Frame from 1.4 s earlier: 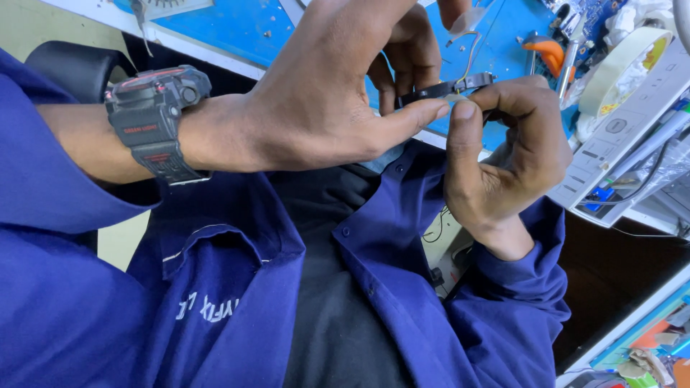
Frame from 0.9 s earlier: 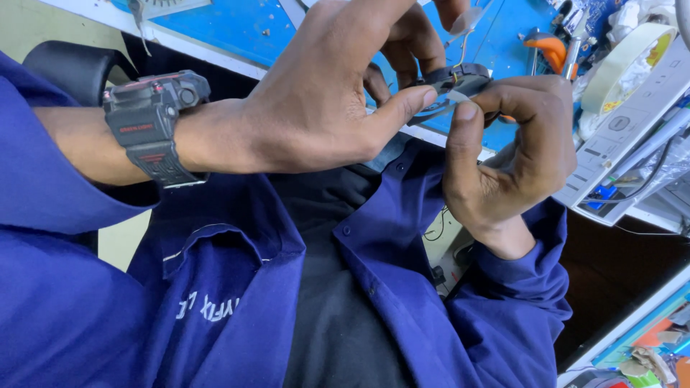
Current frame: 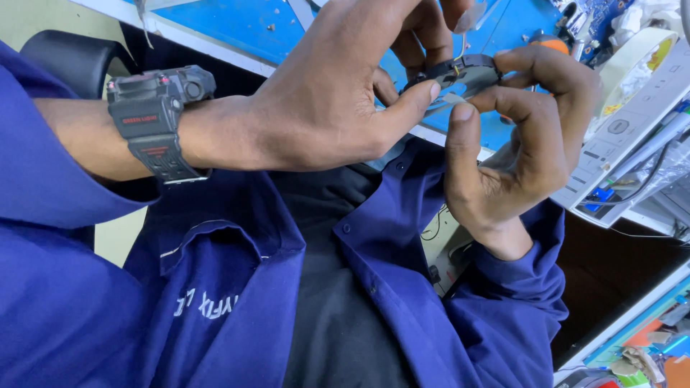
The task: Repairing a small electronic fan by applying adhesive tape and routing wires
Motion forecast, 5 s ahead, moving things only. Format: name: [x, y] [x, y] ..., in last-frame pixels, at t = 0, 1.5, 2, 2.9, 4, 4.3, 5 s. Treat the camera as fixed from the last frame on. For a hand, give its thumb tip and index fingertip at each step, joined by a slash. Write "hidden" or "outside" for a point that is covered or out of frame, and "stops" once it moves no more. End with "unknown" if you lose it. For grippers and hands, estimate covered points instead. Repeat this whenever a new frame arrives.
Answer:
black and grey fan housing: [455, 82] [445, 86] [457, 86] [457, 121] [444, 139] [438, 127] [424, 133]
small oval piece of tape: [469, 18] [472, 26] [469, 17] [457, 33] [441, 37] [444, 24] [439, 31]
left hand: [429, 79]/[465, 30] [441, 87]/[463, 36] [441, 81]/[457, 29] [449, 112]/[456, 42] [452, 127]/[434, 53] [454, 114]/[436, 39] [435, 114]/[433, 42]
right hand: [469, 105]/[480, 102] [458, 91]/[471, 97] [461, 103]/[522, 76] [464, 107]/[474, 83] [455, 125]/[468, 101] [463, 108]/[467, 80] [440, 108]/[456, 99]

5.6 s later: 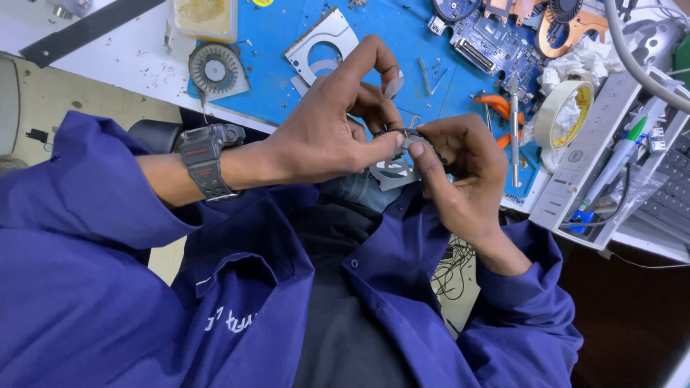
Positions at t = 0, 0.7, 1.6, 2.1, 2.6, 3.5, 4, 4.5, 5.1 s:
small oval piece of tape: [394, 86] [393, 89] [394, 91] [393, 90] [398, 103] [398, 102] [395, 89] [394, 99] [391, 101]

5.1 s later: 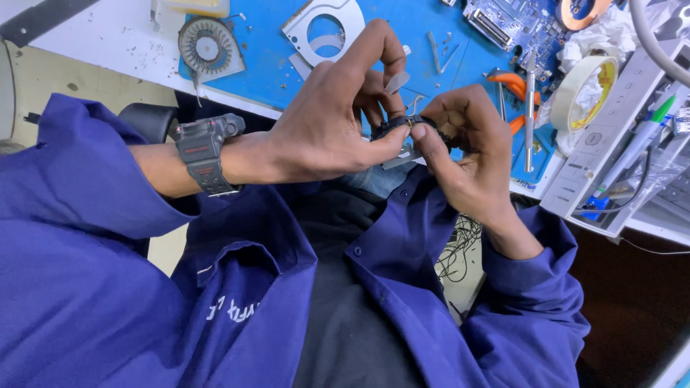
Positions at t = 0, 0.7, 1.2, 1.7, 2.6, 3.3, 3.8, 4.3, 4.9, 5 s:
black and grey fan housing: [408, 138] [413, 146] [409, 148] [406, 151] [400, 145] [399, 143] [413, 135] [417, 143] [422, 133] [422, 133]
small oval piece of tape: [397, 82] [400, 92] [400, 88] [400, 83] [397, 95] [391, 88] [406, 71] [404, 80] [402, 59] [404, 57]
left hand: [408, 128]/[391, 83] [414, 140]/[397, 95] [416, 140]/[397, 92] [420, 141]/[396, 91] [405, 139]/[394, 97] [401, 134]/[391, 93] [412, 130]/[396, 83] [410, 127]/[404, 88] [411, 122]/[397, 69] [413, 128]/[398, 67]
right hand: [416, 122]/[432, 117] [415, 134]/[428, 128] [416, 134]/[424, 126] [412, 132]/[423, 126] [403, 135]/[419, 125] [407, 127]/[419, 121] [435, 122]/[439, 115] [408, 148]/[424, 118] [414, 147]/[424, 129] [417, 146]/[424, 128]

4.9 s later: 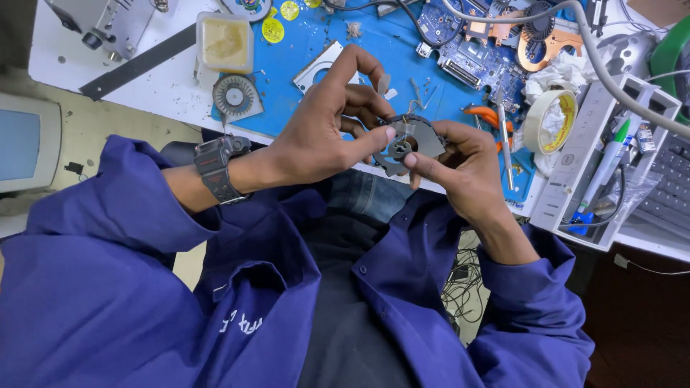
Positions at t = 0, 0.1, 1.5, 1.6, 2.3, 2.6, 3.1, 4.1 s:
black and grey fan housing: [408, 144] [408, 144] [407, 131] [407, 129] [412, 130] [418, 151] [401, 150] [398, 148]
small oval piece of tape: [384, 84] [385, 83] [387, 75] [385, 73] [381, 77] [385, 75] [388, 89] [398, 99]
translucent tape strip: [404, 128] [404, 128] [404, 113] [407, 112] [412, 118] hidden hidden hidden
left hand: [396, 132]/[380, 91] [398, 137]/[381, 91] [395, 123]/[382, 79] [397, 123]/[379, 78] [397, 135]/[375, 84] [393, 141]/[378, 83] [397, 145]/[380, 97] [392, 148]/[390, 101]
right hand: [404, 159]/[412, 145] [406, 157]/[411, 144] [408, 147]/[409, 150] [409, 146]/[410, 146] [410, 146]/[414, 148] [427, 150]/[423, 143] [414, 144]/[409, 141] [406, 147]/[419, 112]

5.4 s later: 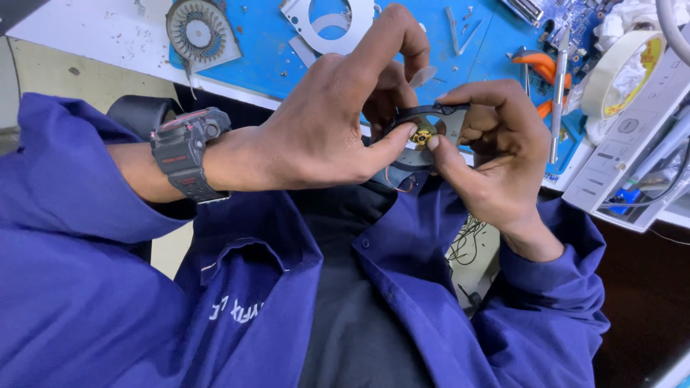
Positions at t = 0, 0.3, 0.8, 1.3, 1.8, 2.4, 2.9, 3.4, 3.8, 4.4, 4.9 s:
black and grey fan housing: [424, 137] [423, 137] [411, 142] [424, 138] [416, 159] [425, 127] [458, 234] [463, 229] [437, 162] [440, 158] [445, 173]
small oval piece of tape: [423, 77] [433, 71] [443, 67] [440, 101] [452, 114] [477, 109] [457, 130] [452, 126] [449, 123] [444, 119] [444, 119]
small round fan motor with wires: [423, 136] [424, 136] [413, 129] [420, 137] [411, 156] [421, 127] [448, 230] [450, 223] [430, 161] [431, 155] [436, 170]
left hand: [405, 128]/[413, 78] [420, 147]/[423, 75] [383, 131]/[433, 71] [384, 127]/[433, 100] [405, 163]/[445, 109] [405, 135]/[447, 93] [411, 300]/[426, 264] [424, 265]/[432, 253] [431, 167]/[422, 134] [434, 162]/[423, 129] [436, 177]/[428, 136]
right hand: [433, 126]/[451, 99] [436, 130]/[448, 106] [408, 154]/[448, 112] [400, 147]/[451, 138] [465, 116]/[487, 98] [488, 102]/[495, 109] [462, 126]/[466, 136] [457, 127]/[457, 131] [443, 141]/[450, 120] [500, 114]/[489, 113] [500, 129]/[506, 137]

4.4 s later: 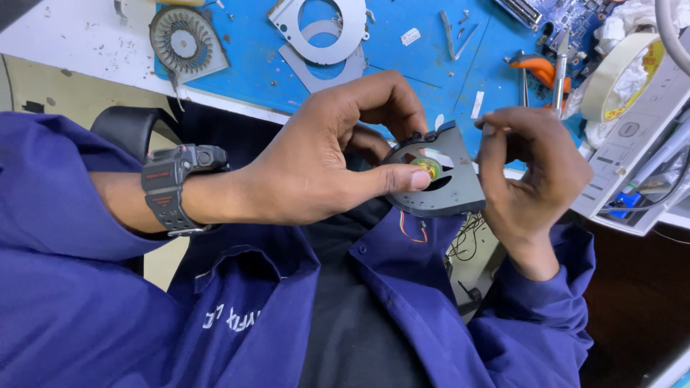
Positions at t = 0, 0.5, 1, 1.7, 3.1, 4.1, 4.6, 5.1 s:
black and grey fan housing: [437, 172] [442, 187] [436, 167] [431, 133] [434, 104] stops
small round fan motor with wires: [427, 169] [433, 183] [430, 164] [434, 135] [410, 125] [413, 120] stops
left hand: [429, 176]/[419, 142] [433, 190]/[424, 148] [429, 169]/[419, 131] [428, 119]/[434, 118] [399, 121]/[394, 132] [396, 127]/[392, 133] [404, 123]/[402, 128] [403, 124]/[405, 128]
right hand: [499, 121]/[487, 120] [499, 137]/[505, 145] [492, 187]/[468, 156] [454, 146]/[460, 128] [460, 119]/[470, 91] [446, 129]/[450, 120] stops

